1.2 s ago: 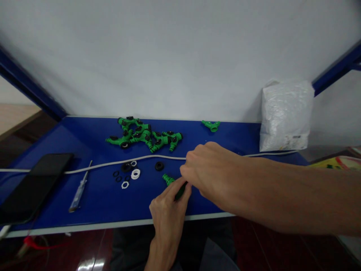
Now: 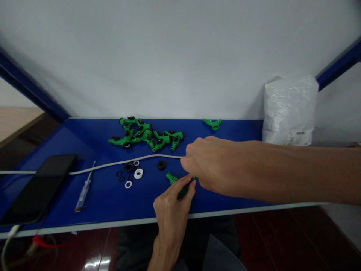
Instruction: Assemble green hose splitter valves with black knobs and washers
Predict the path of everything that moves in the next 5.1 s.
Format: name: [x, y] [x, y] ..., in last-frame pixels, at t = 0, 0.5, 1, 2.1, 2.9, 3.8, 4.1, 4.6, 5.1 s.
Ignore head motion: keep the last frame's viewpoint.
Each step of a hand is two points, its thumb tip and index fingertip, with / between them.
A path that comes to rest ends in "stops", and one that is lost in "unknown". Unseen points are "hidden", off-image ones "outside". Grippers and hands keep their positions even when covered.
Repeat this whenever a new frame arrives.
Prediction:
black valve knob: hidden hidden hidden [222, 165] [212, 182] hidden hidden [178, 184] [178, 184]
left hand: [188, 183]/[191, 179] [189, 186]/[191, 178] [189, 184]/[192, 178] [187, 184]/[187, 177] [171, 198]/[170, 190] [184, 195]/[169, 173] [185, 196]/[169, 173] [183, 197]/[170, 174] [183, 196]/[171, 175]
right hand: [203, 175]/[199, 179] [200, 182]/[206, 181] [200, 174]/[200, 177] [231, 166]/[231, 159] [214, 183]/[211, 175] [187, 187]/[172, 187] [187, 185]/[171, 193] [219, 164]/[216, 165] [214, 168]/[212, 168]

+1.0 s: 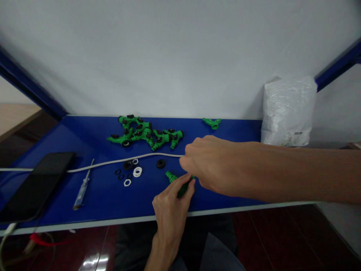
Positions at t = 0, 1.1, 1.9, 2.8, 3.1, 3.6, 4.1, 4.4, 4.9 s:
green Y hose splitter: [179, 183] [184, 182] [182, 184] [180, 189] [181, 190] [183, 186] stops
black valve knob: hidden [221, 163] [211, 180] hidden hidden [177, 183] stops
left hand: [188, 183]/[191, 177] [186, 183]/[186, 175] [170, 196]/[170, 188] [183, 194]/[168, 171] stops
right hand: [199, 172]/[199, 176] [230, 165]/[230, 158] [213, 181]/[210, 173] [186, 185]/[171, 185] [186, 184]/[170, 191] [218, 163]/[215, 164] [212, 167]/[211, 167] stops

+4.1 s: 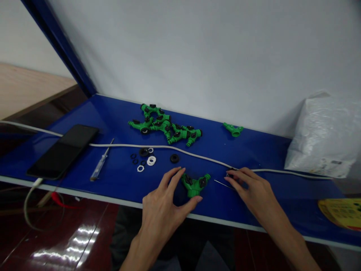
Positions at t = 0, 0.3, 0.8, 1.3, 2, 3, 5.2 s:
green Y hose splitter: [195, 186] [195, 186] [195, 186] [195, 186] [193, 190] [192, 194] [197, 192]
left hand: [191, 194]/[183, 170] [192, 194]/[183, 170] [192, 194]/[183, 169] [194, 196]/[183, 169] [190, 187]/[190, 174] [188, 190]/[192, 176] [196, 189]/[196, 176]
right hand: [228, 174]/[225, 174] [229, 173]/[225, 174] [229, 173]/[223, 174] [225, 174]/[222, 176] [193, 179]/[190, 179] [202, 194]/[188, 191] unknown

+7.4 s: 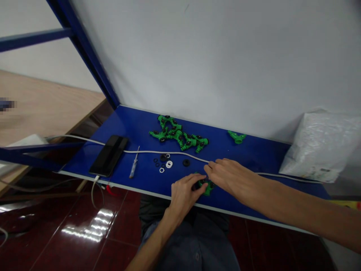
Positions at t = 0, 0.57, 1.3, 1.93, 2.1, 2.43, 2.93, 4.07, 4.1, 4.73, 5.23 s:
left hand: [205, 184]/[206, 178] [203, 184]/[205, 179] [203, 184]/[205, 180] [203, 181]/[208, 186] [204, 182]/[209, 183] [204, 181]/[204, 192] [204, 182]/[209, 185] [207, 183]/[212, 181] [207, 183]/[213, 181] [205, 183]/[210, 185] [205, 183]/[210, 185]
right hand: [216, 178]/[209, 177] [212, 177]/[206, 179] [213, 179]/[207, 178] [219, 185]/[221, 191] [220, 180]/[219, 184] [216, 183]/[210, 181] [217, 183]/[219, 187] [215, 177]/[215, 186] [215, 177]/[215, 185] [210, 180]/[210, 183] [216, 181]/[208, 182]

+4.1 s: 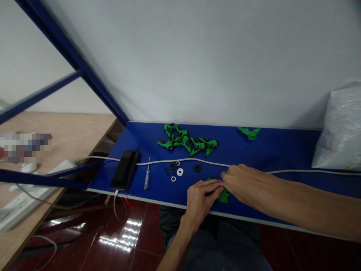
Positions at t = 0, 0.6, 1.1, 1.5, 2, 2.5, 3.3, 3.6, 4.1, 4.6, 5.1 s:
green Y hose splitter: [222, 194] [220, 195] [221, 194] [220, 196] [221, 195] [217, 195] [224, 192] [222, 191] [222, 191] [219, 189] [219, 188]
screwdriver with red and clear handle: hidden hidden hidden hidden hidden hidden [264, 193] [254, 187] [260, 188] stops
left hand: [221, 189]/[227, 186] [219, 189]/[225, 191] [219, 188]/[224, 190] [218, 188]/[224, 189] [217, 188]/[222, 189] [215, 188]/[219, 197] [219, 184]/[223, 180] [211, 186]/[211, 179] [175, 179]/[173, 176] [177, 174]/[173, 173] [192, 173]/[190, 173]
right hand: [229, 181]/[230, 190] [224, 186]/[224, 189] [228, 186]/[221, 188] [229, 188]/[230, 193] [224, 189]/[216, 188] unknown

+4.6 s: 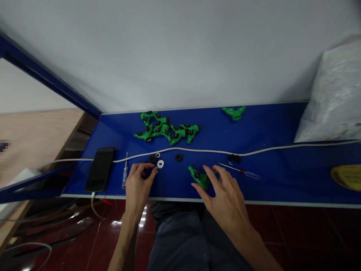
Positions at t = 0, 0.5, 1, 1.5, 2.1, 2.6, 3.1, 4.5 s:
green Y hose splitter: [200, 178] [200, 177] [196, 179] [199, 182] [202, 188] [202, 190] [202, 194] [198, 184]
left hand: [156, 167]/[154, 167] [168, 166]/[169, 166] [181, 175]/[179, 174] [190, 180]/[187, 180] [195, 191]/[201, 183] [192, 190]/[201, 190] [193, 188]/[201, 196] [150, 170]/[146, 167]
right hand: [196, 184]/[203, 168] [195, 179]/[194, 173] [191, 183]/[189, 176] [189, 184]/[189, 182] [193, 191]/[189, 187] [196, 195]/[188, 191] [198, 196]/[189, 193] [199, 187]/[202, 168]

